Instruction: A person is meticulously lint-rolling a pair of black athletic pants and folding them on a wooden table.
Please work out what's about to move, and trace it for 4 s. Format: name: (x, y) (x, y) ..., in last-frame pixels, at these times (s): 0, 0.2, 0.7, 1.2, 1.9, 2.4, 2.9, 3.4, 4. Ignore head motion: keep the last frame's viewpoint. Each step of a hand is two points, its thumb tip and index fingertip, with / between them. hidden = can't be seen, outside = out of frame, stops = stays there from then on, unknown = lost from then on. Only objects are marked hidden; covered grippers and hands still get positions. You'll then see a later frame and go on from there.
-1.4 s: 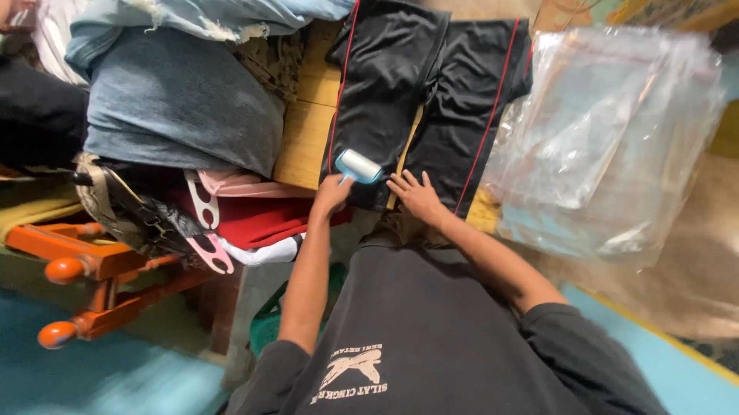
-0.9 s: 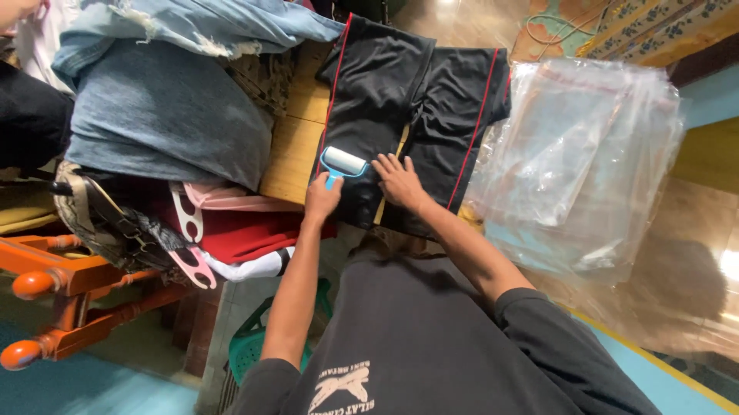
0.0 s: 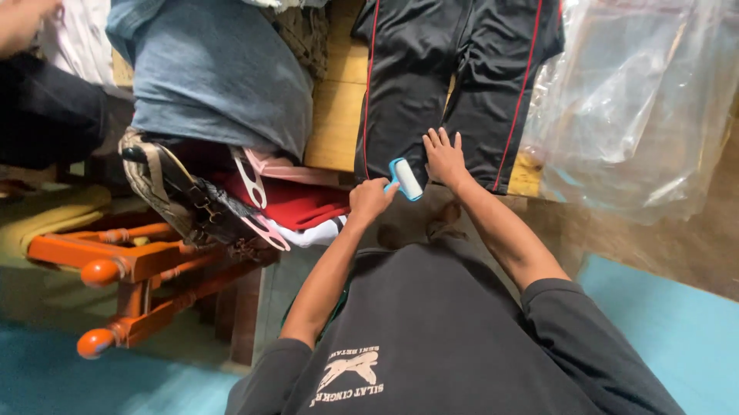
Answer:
blue lint roller: (403, 181) (389, 173) (367, 158) (403, 79) outside outside outside outside outside
left hand: (395, 183)/(387, 184) (386, 177)/(378, 175) (359, 150)/(349, 155) (396, 108)/(389, 112) (452, 21)/(440, 27) (404, 26)/(394, 27) outside (404, 16)/(397, 12) (452, 127)/(440, 128)
right hand: (426, 166)/(423, 135) (418, 172)/(421, 141) (413, 173)/(421, 152) (429, 124)/(423, 93) (469, 78)/(462, 74) (472, 78)/(479, 69) (431, 92)/(437, 55) (443, 72)/(442, 51) (500, 121)/(530, 110)

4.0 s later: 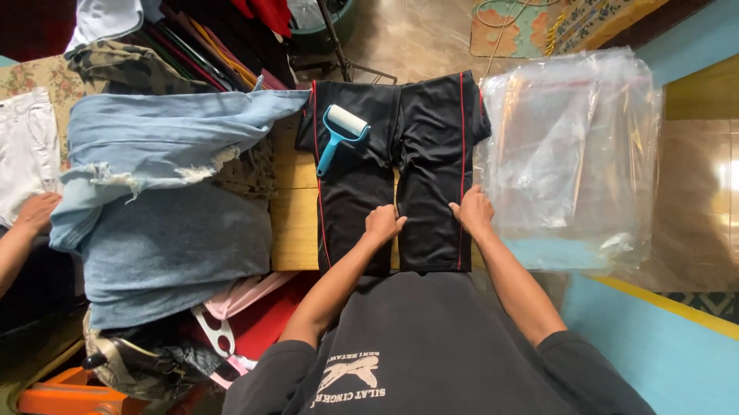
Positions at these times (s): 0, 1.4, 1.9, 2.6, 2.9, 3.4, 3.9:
black athletic pants with red stripes: (396, 167) (385, 152) stops
left hand: (406, 220)/(396, 221) (374, 181)/(360, 163) (373, 170)/(362, 153) (414, 200)/(413, 168) (412, 192)/(419, 179) (419, 193)/(421, 184) (429, 211)/(431, 198)
right hand: (450, 204)/(476, 191) (412, 167)/(413, 165) (410, 174)/(411, 172) (417, 154)/(411, 162) (428, 150)/(418, 158) (426, 189)/(433, 160) (426, 186)/(432, 172)

